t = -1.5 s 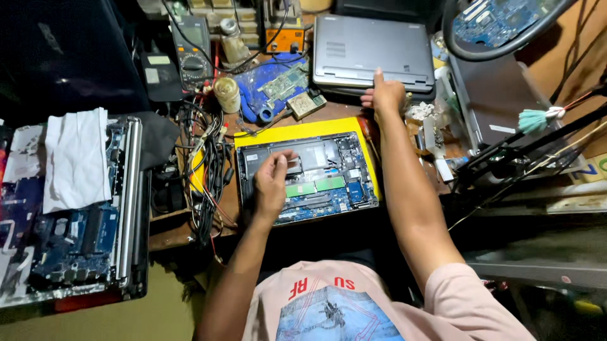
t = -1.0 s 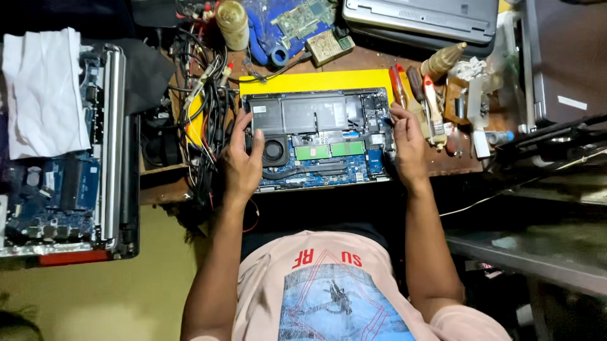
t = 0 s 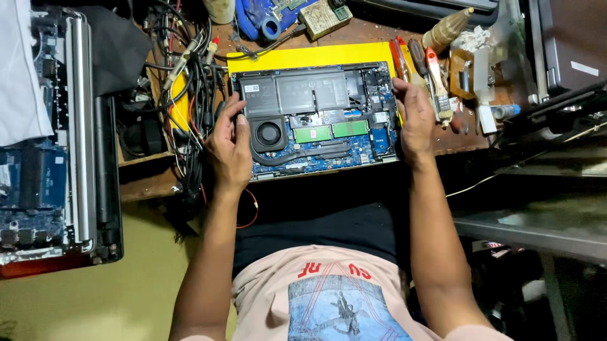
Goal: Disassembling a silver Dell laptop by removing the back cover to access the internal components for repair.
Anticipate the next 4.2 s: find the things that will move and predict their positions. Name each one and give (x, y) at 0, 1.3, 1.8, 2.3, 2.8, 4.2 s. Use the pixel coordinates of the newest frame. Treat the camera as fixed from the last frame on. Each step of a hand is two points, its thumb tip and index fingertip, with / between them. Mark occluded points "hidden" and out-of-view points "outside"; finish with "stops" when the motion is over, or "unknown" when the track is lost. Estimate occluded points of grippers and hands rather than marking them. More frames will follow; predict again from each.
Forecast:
left hand: (241, 118)/(244, 103) (250, 115)/(248, 104) (247, 110)/(250, 98) (245, 111)/(249, 99) (244, 109)/(248, 98) (203, 118)/(239, 99)
right hand: (417, 89)/(396, 83) (407, 51)/(389, 72) (400, 67)/(388, 69) (402, 63)/(389, 64) (396, 69)/(390, 64) (393, 70)/(390, 68)

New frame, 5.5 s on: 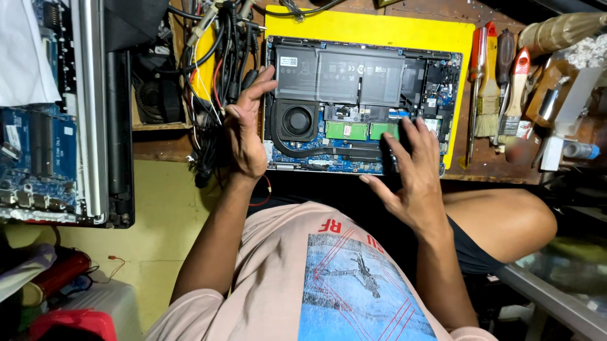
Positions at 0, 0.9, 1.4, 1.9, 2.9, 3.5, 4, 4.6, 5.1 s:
left hand: (228, 110)/(277, 83) (230, 110)/(277, 84) (228, 109)/(275, 83) (210, 118)/(273, 80) (207, 118)/(275, 78) (237, 106)/(281, 84) (245, 101)/(283, 84) stops
right hand: (364, 177)/(384, 134) (355, 188)/(354, 169) (332, 190)/(329, 166) (324, 189)/(316, 166) (325, 194)/(317, 180) (457, 146)/(469, 138) (461, 139)/(480, 136) (471, 134)/(474, 141) (469, 133)/(473, 142)

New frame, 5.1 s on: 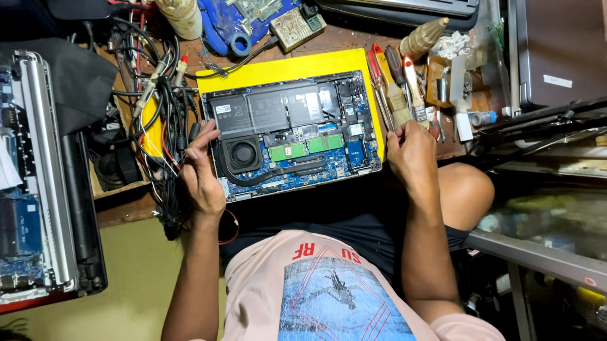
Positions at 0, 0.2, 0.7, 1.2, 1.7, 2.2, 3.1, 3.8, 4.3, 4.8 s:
red-handled screwdriver: (378, 90) (378, 90) (378, 88) (379, 90) (384, 85) (463, 109) (413, 110) (395, 91) (399, 93) (380, 96)
left hand: (187, 151)/(218, 133) (187, 151)/(218, 131) (184, 152)/(217, 131) (187, 152)/(218, 131) (189, 151)/(218, 132) (291, 144)/(284, 127) (356, 136)/(316, 83) (350, 129)/(319, 84) stops
right hand: (392, 133)/(399, 140) (390, 131)/(399, 136) (389, 132)/(399, 139) (391, 132)/(399, 139) (401, 122)/(391, 137) (443, 108)/(446, 99) (460, 98)/(418, 116) (429, 67)/(413, 76) (426, 65)/(409, 76) (364, 103)/(364, 92)

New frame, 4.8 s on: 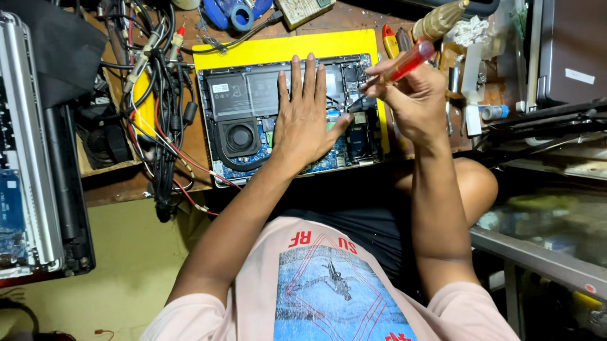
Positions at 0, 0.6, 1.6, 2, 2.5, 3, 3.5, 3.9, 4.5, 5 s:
red-handled screwdriver: (387, 78) (388, 82) (440, 67) (431, 74) (449, 93) (427, 114) (431, 121) (422, 116) (420, 106) (427, 117)
left hand: (353, 114)/(321, 63) (348, 113)/(322, 64) (343, 113)/(341, 112) (343, 107)/(343, 106) (340, 106)/(343, 103) (361, 118)/(367, 112) (389, 129)/(389, 134) (380, 130)/(413, 115) (378, 117)/(385, 108) (352, 114)/(363, 108)
right hand: (368, 85)/(369, 73) (365, 93)/(364, 91) (403, 77)/(405, 75) (393, 80)/(397, 79) (412, 100)/(415, 101) (391, 122)/(400, 122) (478, 107)/(447, 108) (476, 103)/(463, 91) (403, 110)/(400, 102) (396, 119)/(397, 118)

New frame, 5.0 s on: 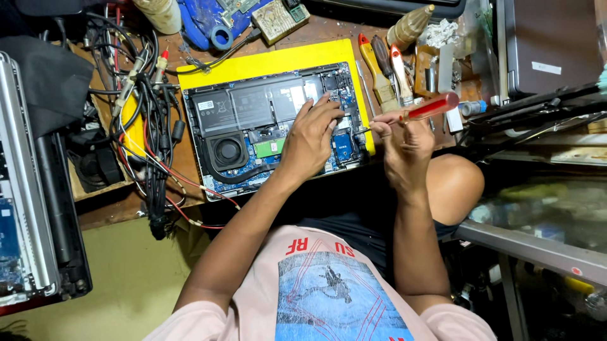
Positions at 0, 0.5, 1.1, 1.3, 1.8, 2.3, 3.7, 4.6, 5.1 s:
red-handled screwdriver: (403, 117) (407, 114) (439, 113) (429, 116) (411, 144) (388, 157) (382, 154) (400, 148) (419, 130)
left hand: (333, 120)/(343, 113) (337, 124)/(344, 116) (343, 129)/(343, 130) (350, 139)/(354, 137) (330, 149)/(327, 132) (358, 172)/(359, 157) (360, 164)/(357, 172) (345, 171)/(344, 154) (334, 151)/(336, 149)
right hand: (374, 121)/(375, 120) (378, 121)/(371, 116) (407, 115)/(407, 111) (393, 123)/(393, 121) (382, 149)/(384, 147) (359, 157)/(362, 155) (352, 158)/(360, 156) (374, 151)/(366, 151) (392, 138)/(397, 129)

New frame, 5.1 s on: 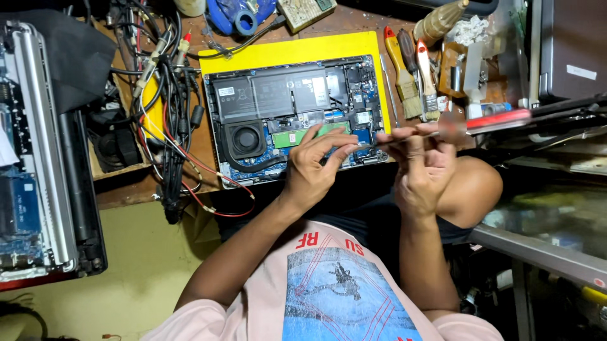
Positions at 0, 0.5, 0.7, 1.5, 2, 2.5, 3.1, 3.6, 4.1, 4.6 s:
red-handled screwdriver: (446, 131) (353, 98) (337, 96) (300, 82) (303, 87) (300, 92) (311, 92) (331, 88) (346, 82) (319, 92)
left hand: (355, 147)/(358, 145) (281, 130)/(269, 107) (282, 130)/(270, 107) (297, 108)/(298, 108) (296, 108)/(307, 105) (282, 104)/(285, 87) (225, 114)/(234, 108) (247, 121)/(251, 117) (268, 136)/(264, 133) (253, 126)/(250, 126)
right hand: (416, 137)/(422, 129) (331, 103)/(329, 104) (319, 103)/(318, 101) (318, 60)/(300, 67) (328, 51)/(302, 71) (287, 96)/(280, 84) (297, 101)/(291, 98) (311, 100)/(302, 97) (321, 95)/(319, 91) (294, 105)/(291, 102)

